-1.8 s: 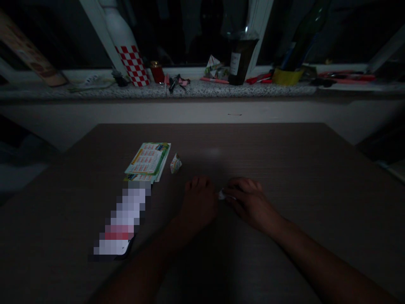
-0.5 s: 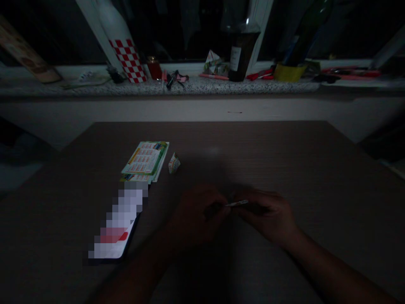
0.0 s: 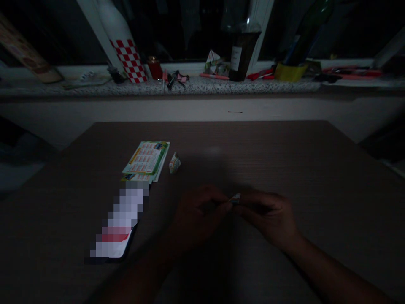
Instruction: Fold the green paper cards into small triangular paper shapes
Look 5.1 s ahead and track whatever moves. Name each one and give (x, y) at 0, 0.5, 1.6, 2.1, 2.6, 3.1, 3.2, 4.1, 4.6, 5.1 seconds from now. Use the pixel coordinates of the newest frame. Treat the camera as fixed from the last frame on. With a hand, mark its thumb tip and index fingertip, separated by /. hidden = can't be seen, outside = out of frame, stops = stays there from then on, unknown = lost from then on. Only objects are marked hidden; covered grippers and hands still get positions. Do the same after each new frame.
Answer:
small folded paper shape: (235, 199) (231, 207) (236, 196) (238, 197) (239, 196) (233, 201) (233, 201) (231, 206) (226, 206) (224, 210)
right hand: (235, 210)/(234, 203) (234, 213)/(231, 210) (239, 203)/(240, 200) (241, 201)/(243, 200) (243, 199)/(246, 197) (238, 204)/(237, 194) (237, 204)/(237, 194) (235, 208)/(233, 198) (232, 212)/(226, 205) (228, 228)/(222, 203)

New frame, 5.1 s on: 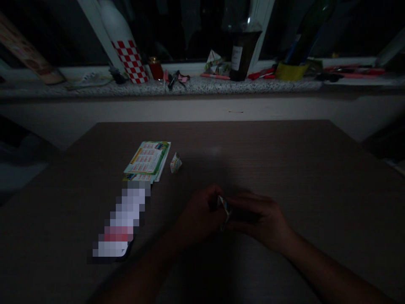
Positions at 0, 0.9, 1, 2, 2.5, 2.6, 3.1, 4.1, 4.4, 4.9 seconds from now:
small folded paper shape: (225, 209) (236, 202) (237, 203) (235, 207) (235, 221) (235, 221) (236, 221) (236, 202) (236, 211) (235, 218)
left hand: (229, 211)/(224, 205) (240, 215)/(233, 202) (237, 211)/(232, 205) (232, 202)/(231, 209) (236, 210)/(236, 218) (235, 210)/(236, 218) (237, 208)/(233, 215) (233, 203)/(231, 214) (234, 208)/(230, 227) (234, 212)/(226, 229)
right hand: (228, 228)/(222, 203) (234, 214)/(235, 210) (234, 214)/(237, 211) (235, 209)/(235, 212) (235, 219)/(236, 226) (234, 219)/(236, 226) (238, 208)/(242, 226) (239, 208)/(239, 214) (239, 209)/(243, 228) (238, 216)/(245, 234)

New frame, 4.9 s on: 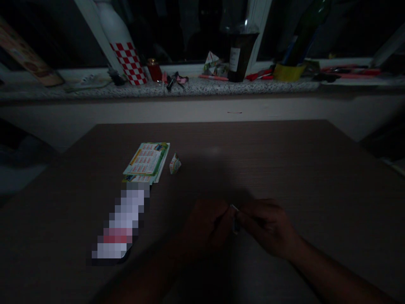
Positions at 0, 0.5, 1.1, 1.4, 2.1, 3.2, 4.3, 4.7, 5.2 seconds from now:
small folded paper shape: (235, 218) (235, 221) (235, 221) (234, 214) (231, 221) (230, 206) (228, 211) (230, 208) (231, 209)
left hand: (234, 212)/(226, 229) (233, 209)/(225, 227) (233, 212)/(225, 228) (230, 205)/(226, 221) (231, 208)/(225, 226) (229, 195)/(223, 211) (232, 196)/(225, 215) (232, 195)/(225, 214) (234, 194)/(225, 216)
right hand: (237, 216)/(245, 234) (235, 217)/(242, 234) (235, 217)/(245, 232) (237, 213)/(241, 224) (232, 210)/(237, 224) (227, 214)/(233, 229) (228, 212)/(238, 232) (230, 210)/(239, 232) (231, 214)/(238, 233)

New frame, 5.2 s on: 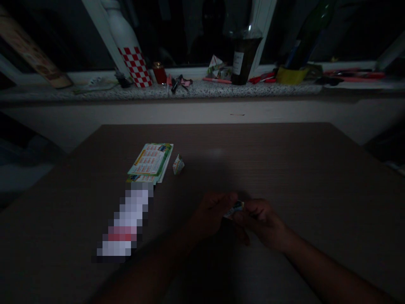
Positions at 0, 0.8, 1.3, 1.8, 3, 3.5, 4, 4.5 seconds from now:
small folded paper shape: (234, 209) (236, 214) (234, 207) (233, 209) (255, 205) (239, 204) (240, 211) (241, 215)
left hand: (237, 195)/(228, 217) (237, 199)/(240, 219) (234, 204)/(232, 214) (231, 202)/(231, 207) (252, 231)/(252, 228) (237, 201)/(236, 210) (240, 206)/(236, 212) (244, 211)/(237, 217)
right hand: (234, 215)/(240, 234) (239, 205)/(240, 223) (236, 202)/(233, 206) (234, 205)/(231, 209) (258, 184)/(257, 186) (245, 195)/(244, 205) (243, 208)/(249, 227) (247, 201)/(255, 224)

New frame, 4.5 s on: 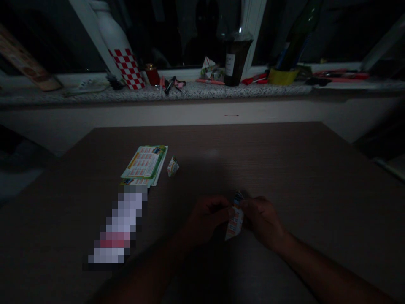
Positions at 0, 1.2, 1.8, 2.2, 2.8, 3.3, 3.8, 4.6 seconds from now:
small folded paper shape: (235, 215) (234, 212) (233, 209) (232, 208) (228, 208) (225, 203) (221, 197) (229, 197)
left hand: (238, 211)/(231, 218) (235, 208)/(230, 217) (232, 205)/(228, 212) (230, 203)/(227, 210) (229, 203)/(225, 219) (227, 199)/(222, 216) (223, 196)/(221, 210) (228, 199)/(226, 201)
right hand: (242, 201)/(249, 224) (236, 206)/(243, 227) (232, 212)/(240, 232) (232, 215)/(239, 235) (231, 211)/(242, 229) (228, 212)/(243, 229) (225, 216)/(231, 213) (231, 202)/(228, 210)

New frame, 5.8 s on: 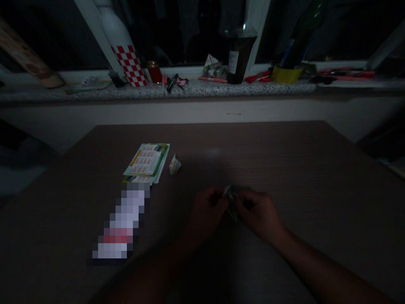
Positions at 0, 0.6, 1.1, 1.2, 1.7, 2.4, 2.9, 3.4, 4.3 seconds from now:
small folded paper shape: (230, 202) (227, 197) (223, 197) (220, 197) (192, 163) (187, 165) stops
green printed paper card: (144, 160) (144, 160) (144, 160) (144, 160) (144, 160) (150, 159) (148, 159) (150, 156) (227, 192)
left hand: (228, 198)/(229, 202) (229, 195)/(225, 197) (226, 196)/(225, 197) (222, 195)/(222, 197) (189, 170)/(185, 171) (149, 179)/(153, 171) (148, 173)/(146, 177) (151, 157)/(147, 159) (218, 183)/(212, 176)
right hand: (232, 198)/(234, 209) (235, 205)/(229, 193) (229, 203)/(218, 192) (225, 201)/(213, 192) (194, 169)/(195, 175) (188, 165)/(189, 168) (187, 163)/(188, 167) (178, 168)/(181, 152) (227, 190)/(227, 182)

